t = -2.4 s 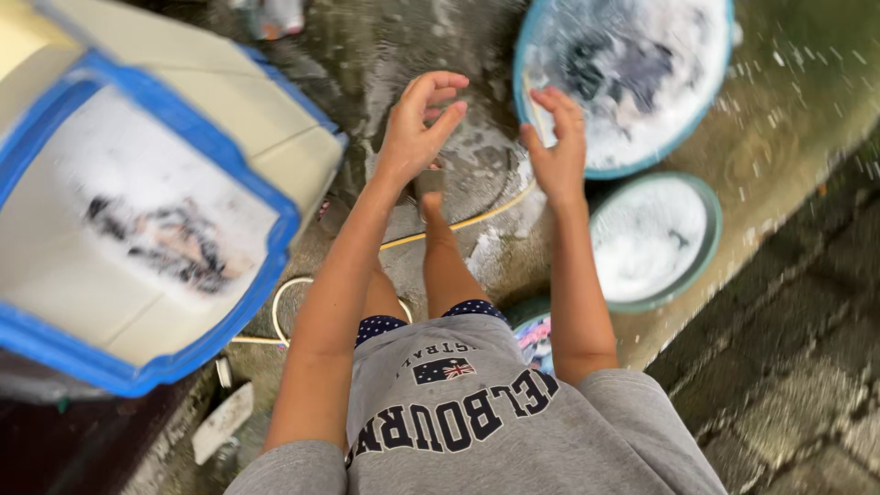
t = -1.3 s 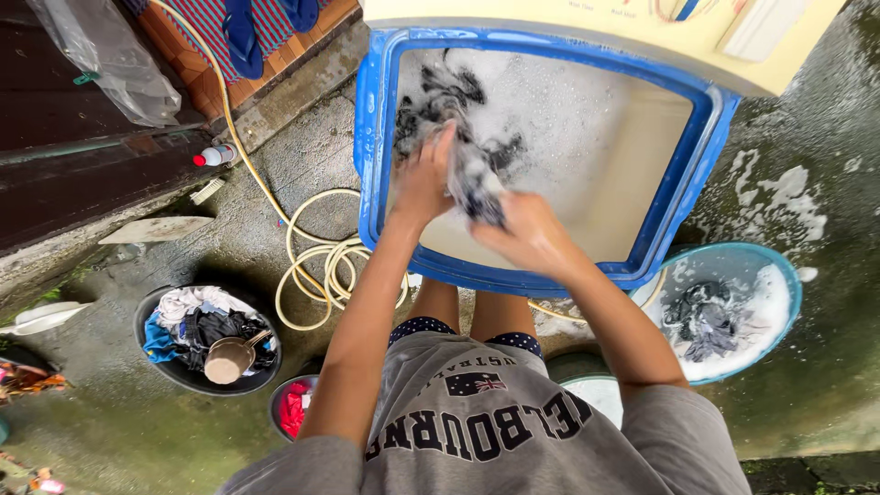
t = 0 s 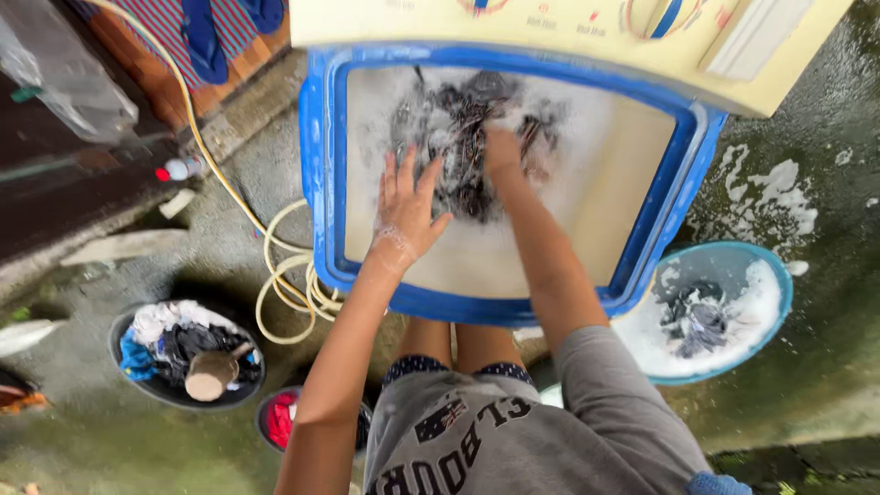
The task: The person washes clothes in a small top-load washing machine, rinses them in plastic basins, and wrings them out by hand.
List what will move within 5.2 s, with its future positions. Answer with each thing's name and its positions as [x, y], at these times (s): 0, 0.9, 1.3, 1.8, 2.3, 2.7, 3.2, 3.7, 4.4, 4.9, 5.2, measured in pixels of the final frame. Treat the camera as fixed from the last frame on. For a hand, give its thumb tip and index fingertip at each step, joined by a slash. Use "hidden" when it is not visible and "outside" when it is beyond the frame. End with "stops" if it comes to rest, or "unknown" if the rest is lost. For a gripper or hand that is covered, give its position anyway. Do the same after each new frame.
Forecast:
peach and black patterned garment: [477, 140] [605, 225] [557, 218] [532, 248] [546, 200] [548, 161] [572, 201] [535, 147] [700, 227] [724, 365] [724, 365]
left hand: [448, 224]/[434, 163] [594, 267]/[552, 189] [467, 210]/[487, 179] [508, 254]/[535, 202] [520, 219]/[530, 182] [548, 169]/[553, 122] [562, 309]/[630, 295] [539, 172]/[543, 165] [708, 270]/[746, 288] [739, 359]/[765, 306] [744, 279]/[755, 248]
right hand: [486, 165]/[489, 131] [501, 265]/[523, 231] [577, 228]/[591, 187] [544, 243]/[513, 220] [605, 184]/[556, 158] [683, 169]/[574, 138] [614, 76]/[559, 86] [518, 84]/[542, 58] [754, 249]/[755, 225] [744, 419]/[792, 447] [741, 382]/[762, 377]

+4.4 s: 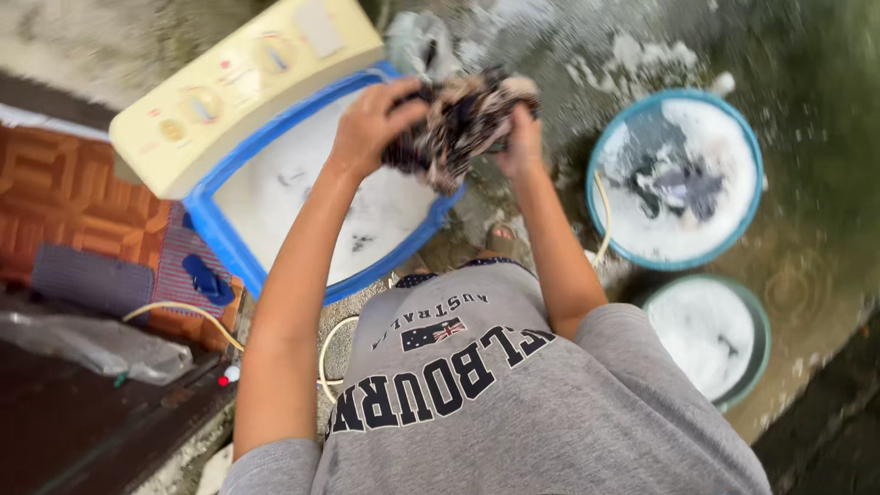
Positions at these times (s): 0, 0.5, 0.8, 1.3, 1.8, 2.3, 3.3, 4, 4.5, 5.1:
peach and black patterned garment: [457, 124] [686, 193] stops
pink garment: hidden hidden hidden hidden hidden [355, 254] hidden [413, 215] [366, 215] [321, 227]
black garment with neon green trim: hidden hidden hidden hidden hidden [353, 227] [313, 188] stops
left hand: [408, 129]/[420, 117] [638, 172]/[624, 129] [548, 125]/[543, 106] [334, 204]/[325, 191] [372, 262]/[363, 245] [409, 254]/[404, 224] [367, 249]/[344, 239] [417, 253]/[409, 253] [378, 213]/[382, 221] [350, 236]/[330, 222]
right hand: [514, 106]/[503, 96] [747, 215]/[811, 198] [686, 189]/[702, 171] [417, 187]/[410, 180] [405, 254]/[402, 231] [391, 238]/[399, 227] [403, 290]/[389, 277] [412, 215]/[402, 203] [361, 200]/[371, 193] [408, 233]/[385, 188]

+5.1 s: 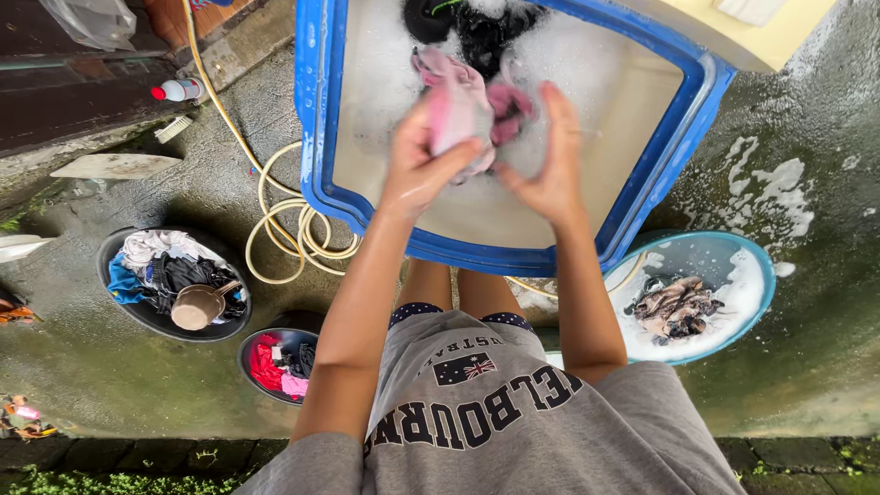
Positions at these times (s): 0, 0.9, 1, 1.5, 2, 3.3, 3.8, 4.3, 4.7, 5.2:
pink garment: [465, 110] [455, 83] [467, 81] [521, 113] [672, 24] [514, 61] [658, 121] [731, 300] stops
left hand: [477, 145]/[468, 98] [441, 151]/[425, 100] [442, 153]/[429, 103] [524, 134]/[518, 87] [678, 127]/[732, 65] [553, 218]/[554, 218] [681, 217]/[718, 255] [693, 292]/[772, 304] [672, 203]/[721, 183] [459, 196]/[464, 171]
right hand: [510, 169]/[550, 109] [472, 101]/[477, 81] [483, 91]/[488, 74] [554, 176]/[582, 164] [677, 79]/[658, 12] [494, 93]/[502, 97] [756, 183]/[760, 142] [700, 378]/[694, 360] [773, 243]/[784, 231] [487, 107]/[502, 68]

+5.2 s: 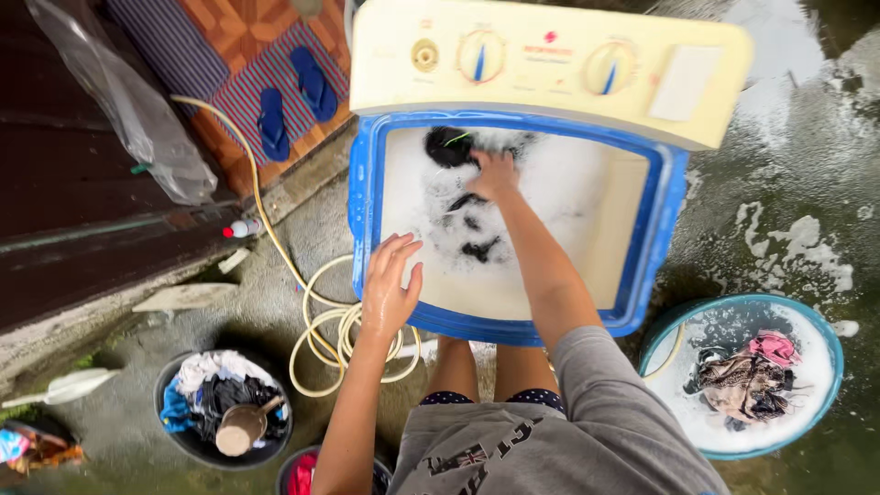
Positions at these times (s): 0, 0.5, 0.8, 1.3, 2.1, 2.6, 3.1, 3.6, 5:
black garment with neon green trim: [457, 148] [490, 246] [502, 264] [494, 236] [687, 317] [525, 217] [489, 199] [536, 273] [522, 292]
left hand: [419, 260]/[419, 238] [459, 277]/[458, 240] [495, 265]/[510, 242] [526, 264]/[523, 256] [553, 260]/[554, 217] [525, 201]/[528, 187] [470, 230]/[456, 194] [500, 263]/[511, 227] [493, 259]/[493, 234]
right hand: [471, 185]/[481, 152] [524, 275]/[531, 280] [577, 318]/[582, 318] [511, 247]/[519, 221] outside [552, 219]/[580, 199] [501, 228]/[505, 185] [554, 321]/[587, 300] [563, 293]/[559, 283]

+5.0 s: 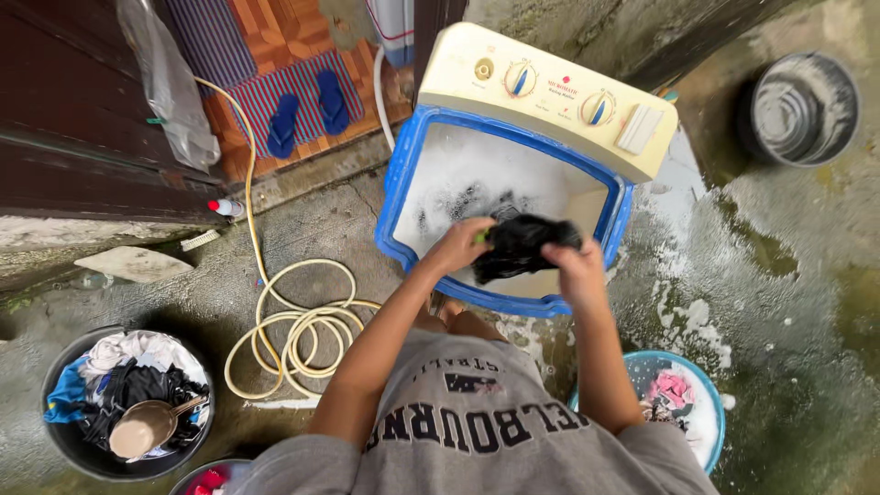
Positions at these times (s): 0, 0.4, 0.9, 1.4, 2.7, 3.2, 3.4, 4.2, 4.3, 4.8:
black garment with neon green trim: [523, 245] [574, 244] [546, 208] [658, 203] [593, 195] [601, 211] [551, 155] [511, 197] [513, 190] [528, 185]
left hand: [489, 247]/[494, 224] [558, 208]/[557, 192] [552, 244]/[556, 162] [514, 181]/[515, 167] [528, 246]/[539, 180] [492, 162]/[510, 156] [522, 154]/[518, 138] [470, 171]/[514, 178] [475, 170]/[503, 171] [520, 216]/[526, 178]
right hand: [551, 249]/[549, 242] [639, 226]/[650, 216] [565, 194]/[563, 174] [824, 225]/[828, 195] [654, 191]/[652, 168] [708, 252]/[691, 215] [587, 194]/[560, 171] [527, 234]/[536, 203] [553, 220]/[544, 189] [602, 193]/[558, 168]

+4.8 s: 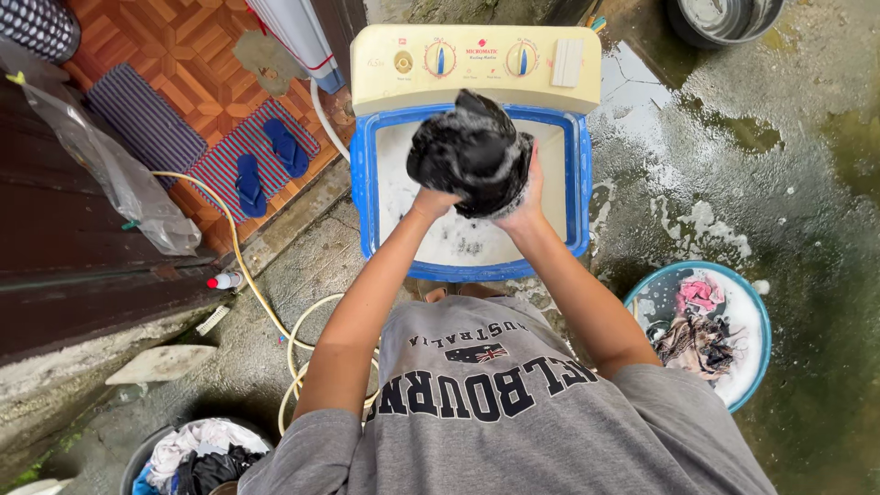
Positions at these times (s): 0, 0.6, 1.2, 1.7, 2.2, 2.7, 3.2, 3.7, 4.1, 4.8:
black garment with neon green trim: [470, 155] [512, 203] [464, 240] [646, 335] [681, 346] stops
blue-gray mesh garment: hidden hidden hidden hidden hidden hidden hidden [475, 235] [545, 238] [470, 208]
left hand: [477, 187]/[471, 151] [486, 229]/[523, 188] [457, 274]/[460, 275] [629, 307]/[644, 275] [606, 334]/[606, 312] [561, 217]/[570, 210] [422, 244]/[426, 228] [457, 281]/[454, 235] [481, 266]/[477, 241] [436, 265]/[431, 244]
right hand: [533, 138]/[485, 130] [502, 142]/[471, 152] [459, 193]/[469, 192] [666, 394]/[676, 368] [627, 370]/[638, 372] [598, 226]/[599, 215] [453, 251]/[458, 232] [481, 255]/[496, 255] [565, 225]/[570, 207] [423, 310]/[427, 302]

